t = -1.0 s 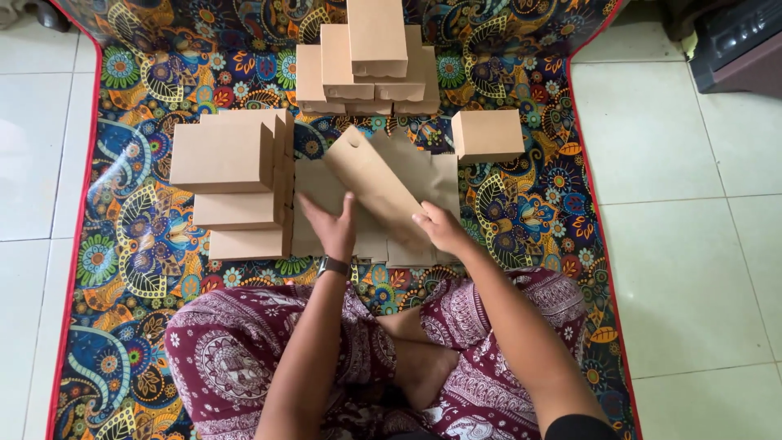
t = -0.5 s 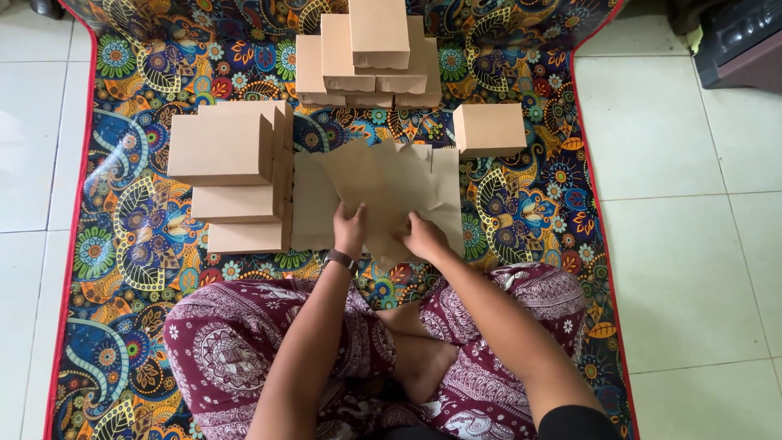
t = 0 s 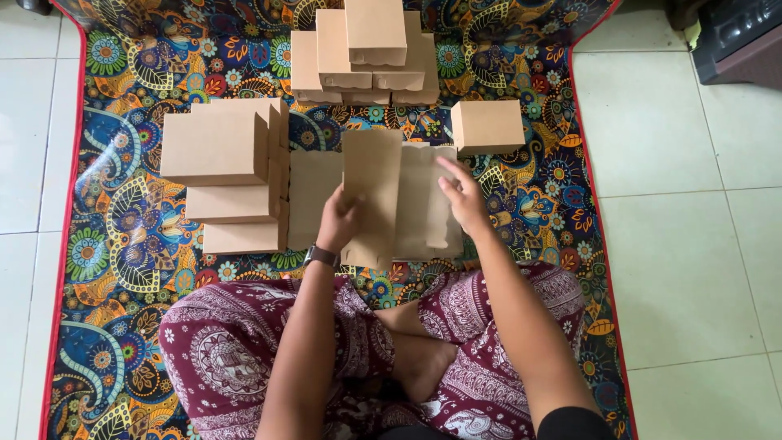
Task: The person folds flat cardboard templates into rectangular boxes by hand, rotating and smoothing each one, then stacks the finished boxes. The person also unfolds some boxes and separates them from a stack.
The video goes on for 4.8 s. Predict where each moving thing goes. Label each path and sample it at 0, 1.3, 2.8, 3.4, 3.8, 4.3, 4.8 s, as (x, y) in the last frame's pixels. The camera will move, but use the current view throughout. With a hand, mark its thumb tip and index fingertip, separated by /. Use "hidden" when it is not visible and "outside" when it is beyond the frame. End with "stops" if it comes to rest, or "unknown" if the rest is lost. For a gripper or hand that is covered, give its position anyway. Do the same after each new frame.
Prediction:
brown cardboard box template: (373, 198) (372, 196) (372, 204) (380, 222) (381, 226) (385, 227) (401, 227)
left hand: (365, 201)/(359, 179) (393, 201)/(336, 175) (381, 228)/(366, 198) (385, 245)/(368, 214) (383, 246)/(369, 214) (383, 240)/(371, 214) (356, 197)/(336, 191)
right hand: (439, 176)/(436, 157) (404, 203)/(407, 188) (405, 223)/(389, 212) (409, 216)/(399, 191) (450, 267)/(426, 246) (419, 248)/(424, 231) (444, 197)/(443, 185)

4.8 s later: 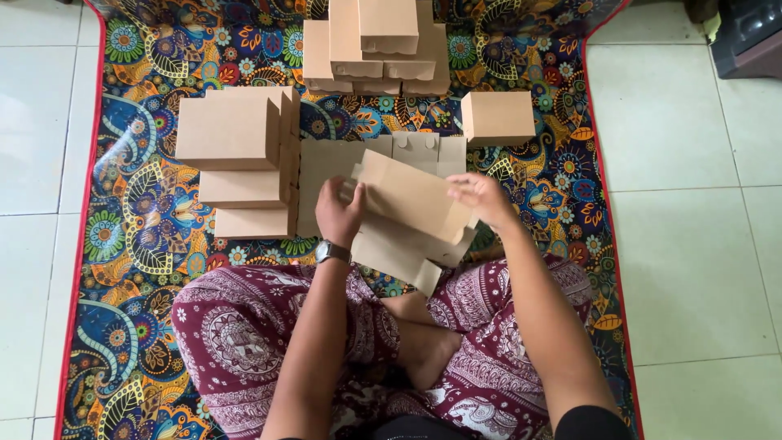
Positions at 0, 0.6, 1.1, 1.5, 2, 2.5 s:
brown cardboard box template: (407, 216) (405, 201) (400, 175) (404, 175) (402, 171) (389, 168)
left hand: (363, 186)/(344, 180) (363, 205)/(344, 193) (357, 211)/(349, 203) (357, 202)/(352, 197) (353, 208)/(352, 201) (345, 200)/(336, 187)
right hand: (450, 188)/(450, 176) (438, 207)/(424, 204) (429, 195)/(417, 176) (368, 268)/(382, 239) (383, 253)/(391, 236) (440, 220)/(448, 197)

